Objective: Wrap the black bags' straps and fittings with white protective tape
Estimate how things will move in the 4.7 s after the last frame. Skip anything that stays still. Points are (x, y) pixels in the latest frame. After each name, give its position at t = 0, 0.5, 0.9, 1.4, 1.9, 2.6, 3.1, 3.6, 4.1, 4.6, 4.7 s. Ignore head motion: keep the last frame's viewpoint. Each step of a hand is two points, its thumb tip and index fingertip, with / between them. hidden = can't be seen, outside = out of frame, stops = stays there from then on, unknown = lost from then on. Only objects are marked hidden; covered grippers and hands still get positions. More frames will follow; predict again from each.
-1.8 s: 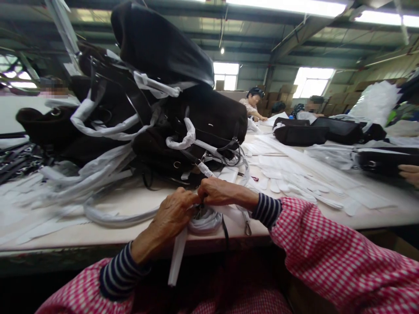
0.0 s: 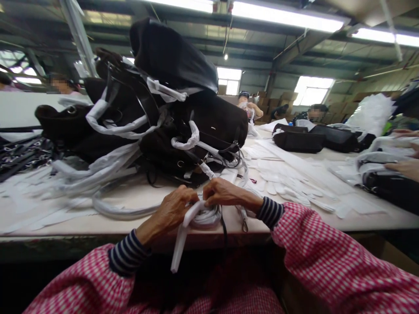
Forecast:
left hand: (193, 203)/(197, 205) (194, 203)/(196, 207) (196, 203)/(197, 206) (199, 206)/(198, 206) (194, 203)/(194, 205) (191, 204)/(195, 207) (188, 213)/(188, 222) (194, 208)/(198, 213) (193, 214)/(196, 218) (191, 211)/(203, 216) (192, 213)/(201, 217)
right hand: (207, 206)/(205, 205) (206, 207)/(209, 213) (209, 213)/(200, 217) (210, 209)/(200, 217) (204, 210)/(194, 213) (201, 208)/(202, 213) (202, 206)/(203, 211) (206, 205)/(204, 211) (206, 207)/(211, 215) stops

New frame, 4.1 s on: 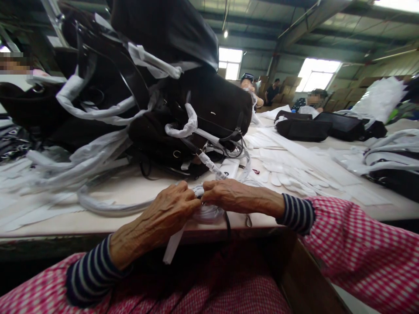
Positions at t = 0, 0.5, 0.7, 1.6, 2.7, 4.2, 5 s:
left hand: (192, 210)/(196, 213) (190, 206)/(203, 211) (191, 209)/(201, 212) (197, 194)/(200, 193) (196, 197)/(205, 195) (199, 197)/(203, 198) (204, 198)/(209, 200)
right hand: (207, 202)/(212, 210) (206, 199)/(212, 207) (208, 203)/(209, 209) (212, 211)/(208, 209) (213, 212)/(205, 208) (214, 210)/(209, 211) (217, 207)/(211, 210)

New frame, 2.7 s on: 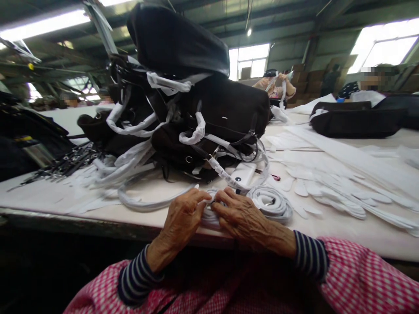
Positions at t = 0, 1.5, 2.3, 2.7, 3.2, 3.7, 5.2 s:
left hand: (203, 201)/(213, 199) (207, 201)/(212, 202) (212, 203)/(217, 204) (211, 205)/(217, 208) (211, 208)/(210, 209) (212, 222)/(216, 208) (206, 220)/(210, 204)
right hand: (219, 218)/(213, 212) (221, 215)/(216, 216) (223, 213)/(217, 215) (222, 211)/(214, 200) (217, 207)/(217, 210) (218, 212)/(213, 210) (210, 218)/(206, 202)

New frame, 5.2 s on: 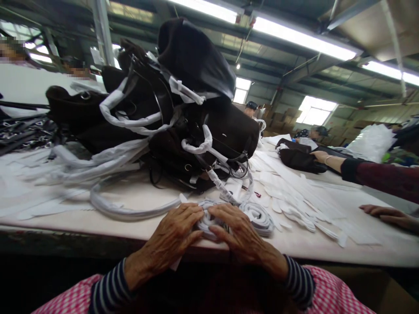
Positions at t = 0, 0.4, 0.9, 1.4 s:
right hand: (210, 229)/(205, 213) (208, 217)/(204, 208) (209, 217)/(203, 218) (224, 228)/(212, 221)

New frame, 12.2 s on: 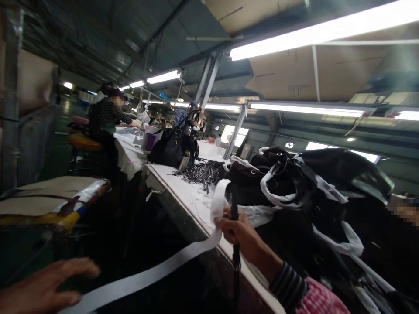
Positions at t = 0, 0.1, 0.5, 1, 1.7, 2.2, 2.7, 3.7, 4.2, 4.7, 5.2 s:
white protective tape strip: (187, 254) (190, 263) (184, 287) outside outside outside outside outside outside outside outside
black strap with metal clasps: (235, 225) (218, 245) (204, 273) (210, 276) (222, 280) (273, 289) outside (253, 313) outside outside outside
right hand: (216, 220)/(224, 220) (197, 245)/(206, 244) outside unknown

